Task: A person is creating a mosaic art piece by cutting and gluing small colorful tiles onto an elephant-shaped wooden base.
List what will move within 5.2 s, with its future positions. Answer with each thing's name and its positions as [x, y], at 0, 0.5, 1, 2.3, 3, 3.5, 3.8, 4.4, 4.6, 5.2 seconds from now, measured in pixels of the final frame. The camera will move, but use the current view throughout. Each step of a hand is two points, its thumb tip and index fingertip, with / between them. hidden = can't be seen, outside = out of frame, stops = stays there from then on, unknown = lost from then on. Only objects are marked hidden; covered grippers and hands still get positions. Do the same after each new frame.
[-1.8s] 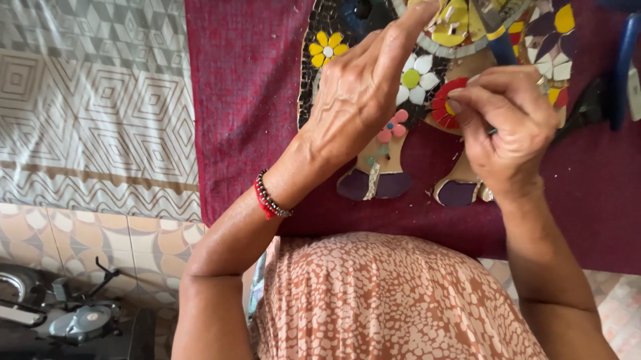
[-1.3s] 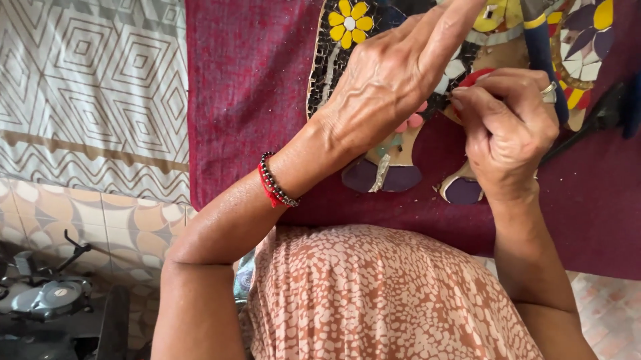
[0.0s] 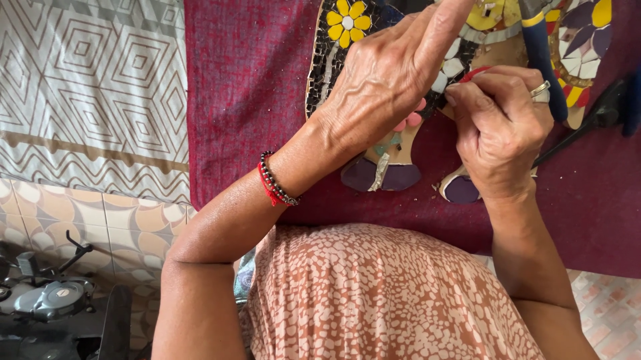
left hand: [414, 77]/outside [389, 103]/outside [402, 92]/outside [420, 75]/outside [444, 90]/[454, 77] [431, 109]/[449, 89] [434, 110]/[448, 90] [439, 105]/[454, 87] [446, 101]/[449, 92] [456, 104]/[440, 113]
right hand: [453, 75]/[454, 89] [454, 75]/[454, 90] [453, 83]/[454, 85] [451, 77]/[451, 89] [456, 107]/[457, 101] [454, 109]/[454, 95] [452, 108]/[453, 96] [469, 106]/[468, 104] [468, 106]/[466, 104] [458, 106]/[464, 101]

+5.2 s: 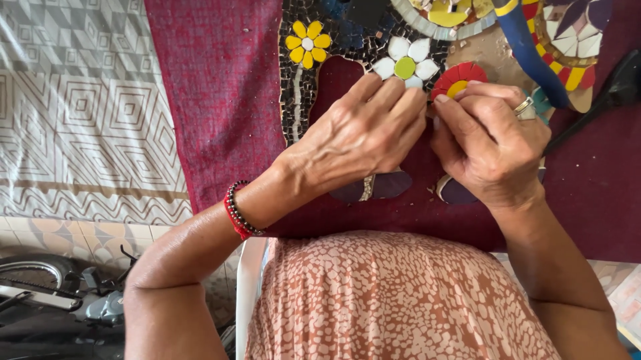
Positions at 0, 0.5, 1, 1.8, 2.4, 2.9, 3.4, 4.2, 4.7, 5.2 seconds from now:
left hand: [419, 110]/[409, 118] [414, 120]/[396, 126] [403, 118]/[391, 132] [402, 114]/[394, 128] [401, 112]/[392, 131] [409, 110]/[423, 95] [429, 123]/[416, 97] [437, 110]/[419, 92] [396, 100]/[417, 83] [396, 69]/[389, 95]
right hand: [432, 106]/[438, 100] [424, 98]/[424, 96] [426, 95]/[429, 98] [424, 103]/[428, 101] [425, 100]/[425, 95] [470, 96]/[458, 92] [437, 100]/[429, 88] [445, 89]/[441, 63] [463, 81]/[444, 69] [456, 84]/[464, 83]

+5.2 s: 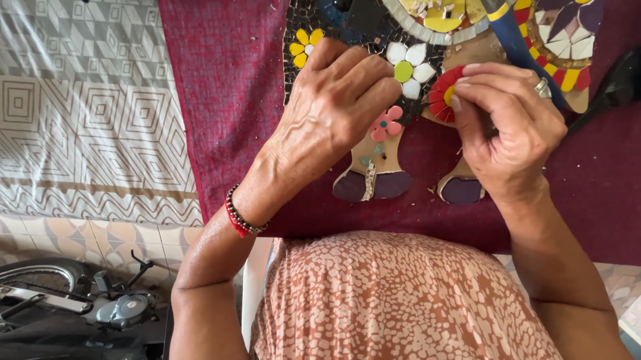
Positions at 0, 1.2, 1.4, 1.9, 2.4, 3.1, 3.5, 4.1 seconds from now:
small black tile piece: hidden hidden [438, 61] [432, 68] hidden hidden [449, 69] [453, 66]
left hand: [390, 71]/[385, 96] [420, 46]/[416, 51] [428, 61]/[428, 66] [427, 70]/[433, 64] [409, 41]/[422, 36] [411, 52]/[445, 19] [450, 76]/[458, 64] [444, 73]/[459, 56]
right hand: [451, 85]/[458, 84] [457, 72]/[462, 82] [456, 71]/[459, 80] [455, 74]/[459, 76] [443, 47]/[449, 55] [434, 71]/[450, 61] [454, 68]/[461, 55] [451, 68]/[458, 56]

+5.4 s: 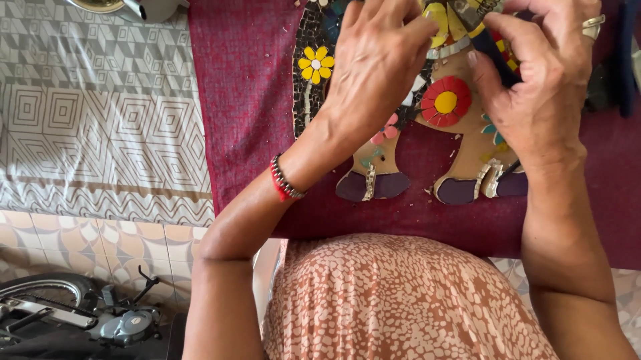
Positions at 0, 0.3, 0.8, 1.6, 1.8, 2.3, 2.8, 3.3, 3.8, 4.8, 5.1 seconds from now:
small black tile piece: hidden hidden [433, 63] [432, 81] [427, 89] [416, 107] [414, 104] [413, 108] [412, 112] hidden hidden
left hand: [425, 30]/[419, 40] [425, 28]/[417, 35] [424, 63]/[434, 62] [432, 88]/[420, 73] [389, 62]/[397, 42] [360, 61]/[373, 37] [359, 65]/[378, 38] [390, 98]/[395, 91] [399, 114]/[399, 115] [409, 108]/[412, 104] [406, 103]/[411, 95]
right hand: [472, 41]/[489, 18] [462, 48]/[473, 33] [450, 55]/[457, 50] [429, 80]/[443, 74] [427, 96]/[438, 91] [412, 104]/[419, 102] [407, 107]/[418, 103] [426, 106]/[427, 105] [417, 112]/[415, 110] [440, 106]/[432, 95] [434, 93]/[419, 76]

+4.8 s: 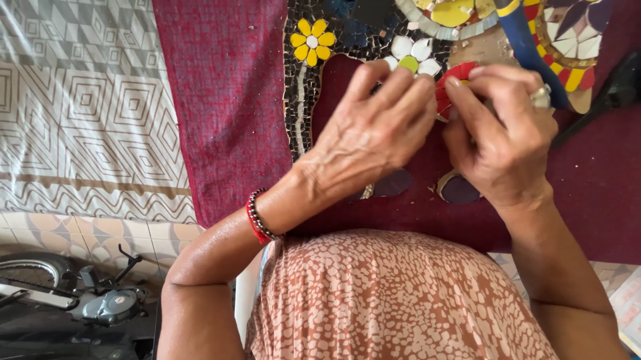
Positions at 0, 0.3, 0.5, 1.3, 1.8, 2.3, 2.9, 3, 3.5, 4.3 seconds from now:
left hand: [427, 100]/[429, 94] [423, 93]/[429, 83] [435, 101]/[431, 84] [400, 85]/[405, 65] [409, 88]/[402, 63] [409, 85]/[401, 63] [366, 64]/[394, 58] [368, 64]/[396, 59] [365, 64]/[394, 56] [395, 22]/[406, 24]
right hand: [458, 95]/[449, 82] [452, 79]/[437, 59] [454, 81]/[451, 68] [443, 37]/[473, 32] [453, 38]/[467, 39] [461, 41]/[467, 49] [456, 44]/[466, 50] [458, 46]/[465, 50] [475, 30]/[480, 42] [442, 13]/[461, 22]

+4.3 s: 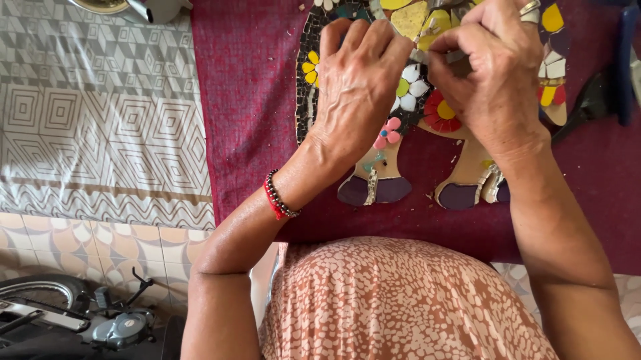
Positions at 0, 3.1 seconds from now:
left hand: [388, 52]/[396, 53] [382, 40]/[407, 24]
right hand: [429, 45]/[444, 51] [413, 37]/[411, 34]

